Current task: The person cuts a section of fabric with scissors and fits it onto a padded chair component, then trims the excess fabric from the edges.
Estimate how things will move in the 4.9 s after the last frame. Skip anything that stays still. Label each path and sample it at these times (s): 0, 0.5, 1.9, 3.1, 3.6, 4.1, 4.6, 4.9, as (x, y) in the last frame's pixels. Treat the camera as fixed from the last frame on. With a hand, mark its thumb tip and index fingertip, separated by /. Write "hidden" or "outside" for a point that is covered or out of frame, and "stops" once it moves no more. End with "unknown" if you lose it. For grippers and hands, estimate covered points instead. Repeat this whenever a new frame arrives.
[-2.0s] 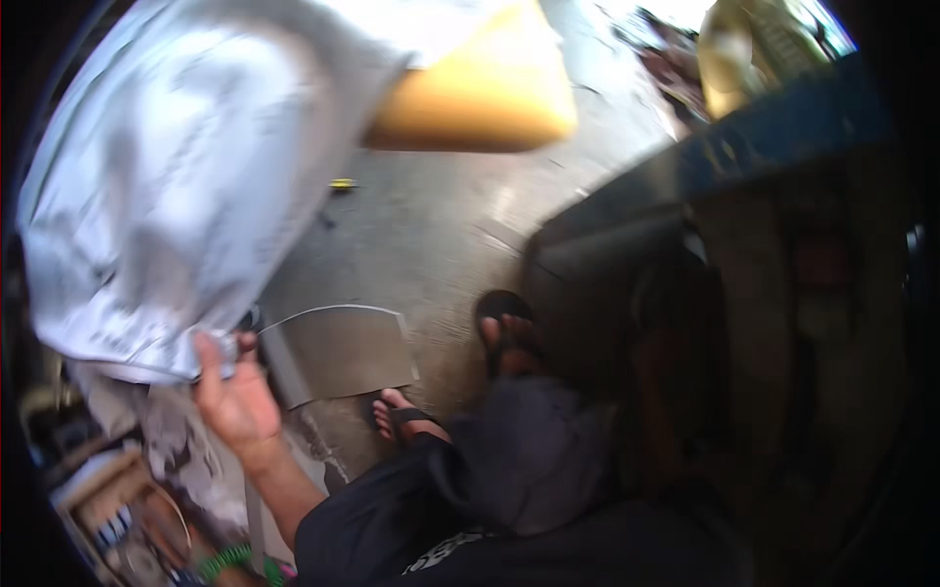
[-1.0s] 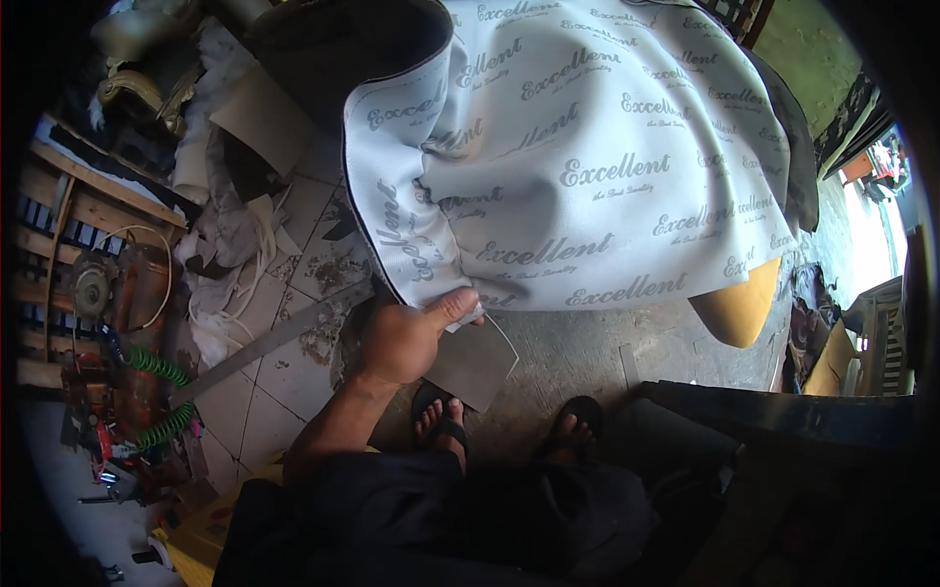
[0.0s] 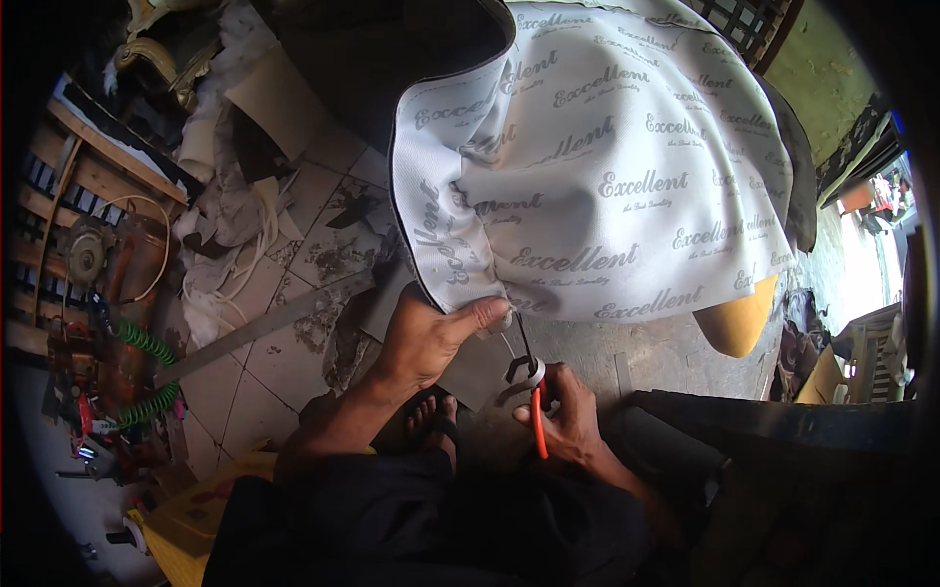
gathered brown leatherette strip: (438, 213) (459, 215) (462, 260) (462, 272) (476, 280) (462, 275) (462, 273) (454, 277)
left hand: (500, 306)/(495, 280) (509, 314)/(503, 306) (500, 320)/(492, 294) (496, 313)/(489, 286) (500, 306)/(496, 294) (487, 307)/(478, 275) (484, 311)/(477, 283) (478, 315)/(468, 282)

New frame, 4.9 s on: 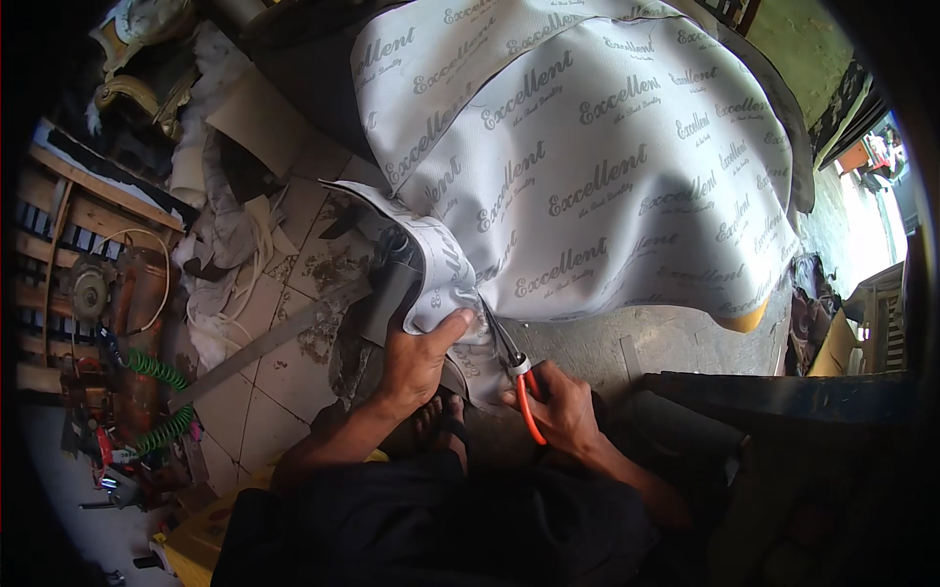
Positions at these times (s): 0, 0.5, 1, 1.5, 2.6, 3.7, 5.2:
large upholstery cover with white printed backing: (585, 158) (583, 164) (585, 167) (587, 167) (589, 175) (590, 179) (596, 184)
gathered brown leatherette strip: (438, 276) (428, 283) (422, 282) (417, 286) (431, 284) (437, 307) (428, 300)
left hand: (464, 312)/(452, 280) (464, 307)/(449, 275) (460, 309)/(449, 278) (456, 309)/(445, 276) (464, 301)/(453, 272) (433, 294)/(433, 265) (461, 306)/(459, 285)

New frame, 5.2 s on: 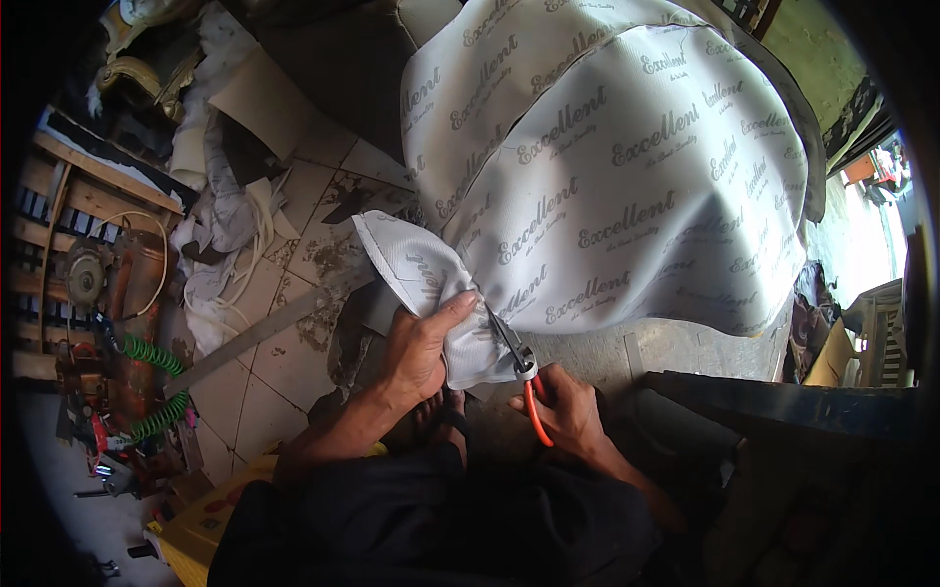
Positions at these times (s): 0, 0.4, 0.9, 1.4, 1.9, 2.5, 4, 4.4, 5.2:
orange-handled scissors: (524, 364) (526, 359) (527, 358) (521, 355) (520, 359) (523, 360) (502, 344) (499, 349) (475, 320)
gathered brown leatherette strip: (436, 291) (441, 296) (428, 285) (430, 285) (436, 294) (433, 286) (414, 314) (424, 326) (427, 333)
left hand: (471, 298)/(468, 277) (477, 307)/(472, 281) (462, 285)/(455, 269) (457, 294)/(454, 272) (462, 308)/(462, 280) (445, 281)/(443, 265) (384, 282)/(397, 254) (412, 287)/(412, 268) (420, 301)/(410, 262)
right hand: (512, 396)/(537, 387) (508, 387)/(532, 370) (513, 387)/(543, 367) (505, 385)/(537, 373) (502, 387)/(526, 374) (508, 387)/(541, 370) (492, 369)/(520, 353) (488, 376)/(515, 354) (473, 354)/(496, 327)

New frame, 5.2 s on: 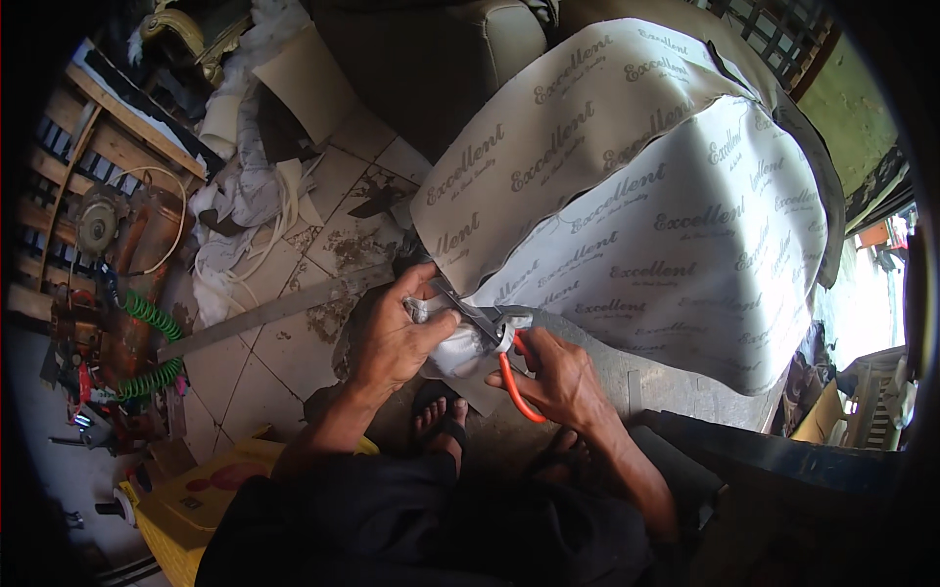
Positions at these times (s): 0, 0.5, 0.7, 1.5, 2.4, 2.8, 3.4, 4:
large upholstery cover with white printed backing: (639, 208) (672, 184) (672, 184) outside outside stops
orange-handled scissors: (502, 339) (597, 415) hidden hidden hidden hidden hidden hidden
gathered brown leatherette strip: (455, 345) hidden hidden hidden (691, 362) (683, 386) (728, 340) (731, 319)
left hand: (455, 313)/(449, 273) (517, 282)/(493, 236) (635, 186)/(619, 121) unknown
right hand: (497, 372)/(521, 348) (594, 437)/(606, 428) (606, 467)/(617, 461) (631, 440)/(629, 429) (711, 419)/(719, 367) (736, 424)/(749, 388) (789, 373)/(782, 370) (786, 363)/(763, 362)

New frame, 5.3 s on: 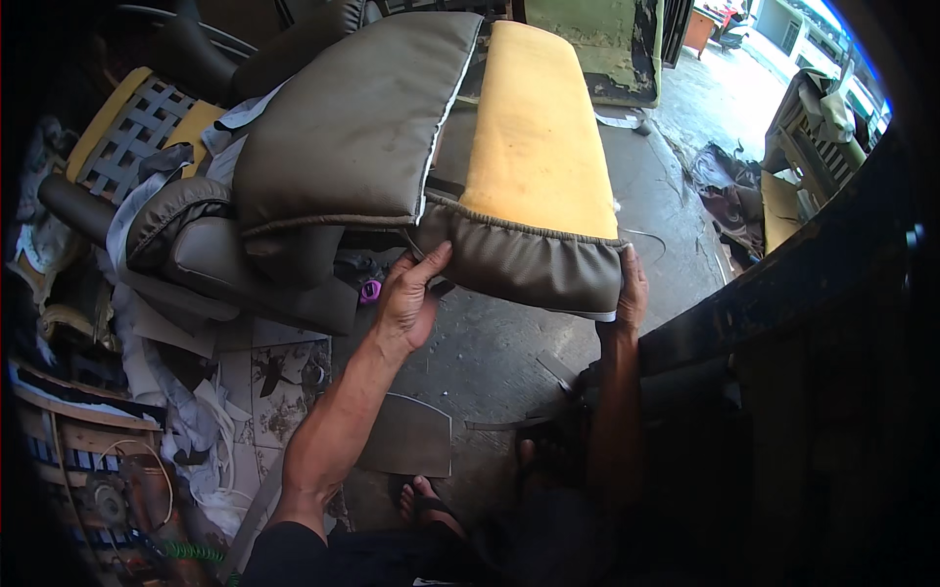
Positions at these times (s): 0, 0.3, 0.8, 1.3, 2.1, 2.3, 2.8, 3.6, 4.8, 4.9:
orange-handled scissors: hidden hidden hidden hidden hidden hidden hidden (597, 419) (552, 454) (539, 447)
gathered brown leatherette strip: (526, 264) (540, 255) (525, 246) (578, 249) (476, 374) (461, 366) (394, 346) (435, 379) (454, 370) (454, 370)
left hand: (434, 243)/(451, 236) (430, 208)/(441, 205) (401, 211)/(399, 211) (431, 242)/(436, 243) (470, 403)/(480, 405) (465, 403)/(474, 398) (372, 340)/(393, 330) (416, 388)/(445, 379) (513, 397)/(516, 393) (515, 395)/(516, 391)
right hand: (634, 246)/(617, 244) (665, 233)/(658, 235) (641, 220)/(631, 225) (637, 254)/(631, 246) (536, 309)/(514, 266) (502, 358)/(507, 301) (457, 412)/(454, 362) (453, 399)/(462, 386) (557, 471)/(569, 467) (544, 469)/(557, 466)

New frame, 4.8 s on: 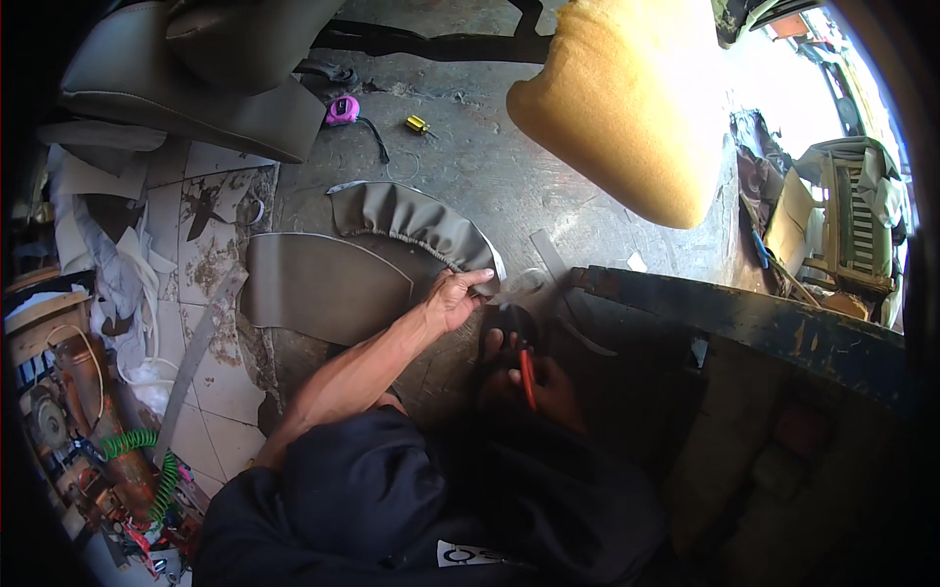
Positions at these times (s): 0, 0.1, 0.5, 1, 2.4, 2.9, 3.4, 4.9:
orange-handled scissors: (523, 357) (512, 346) (507, 333) (507, 331) (480, 320) (470, 321) (463, 311) (437, 312)
gathered brown leatherette strip: (423, 223) (424, 224) (424, 228) (428, 233) (424, 270) (416, 283) (427, 293) (405, 297)
left hand: (489, 273)/(491, 268) (491, 271)/(493, 266) (489, 279)/(491, 274) (487, 295)/(490, 288) (449, 362)/(461, 342) (432, 382)/(451, 363) (419, 400)/(434, 383) (391, 249)/(406, 229)
right hand: (518, 373)/(529, 367) (507, 369)/(517, 364) (493, 349)/(505, 345) (494, 352)/(500, 349) (477, 336)/(478, 348) (468, 333)/(475, 347) (463, 324)/(466, 334) (458, 341)/(457, 331)

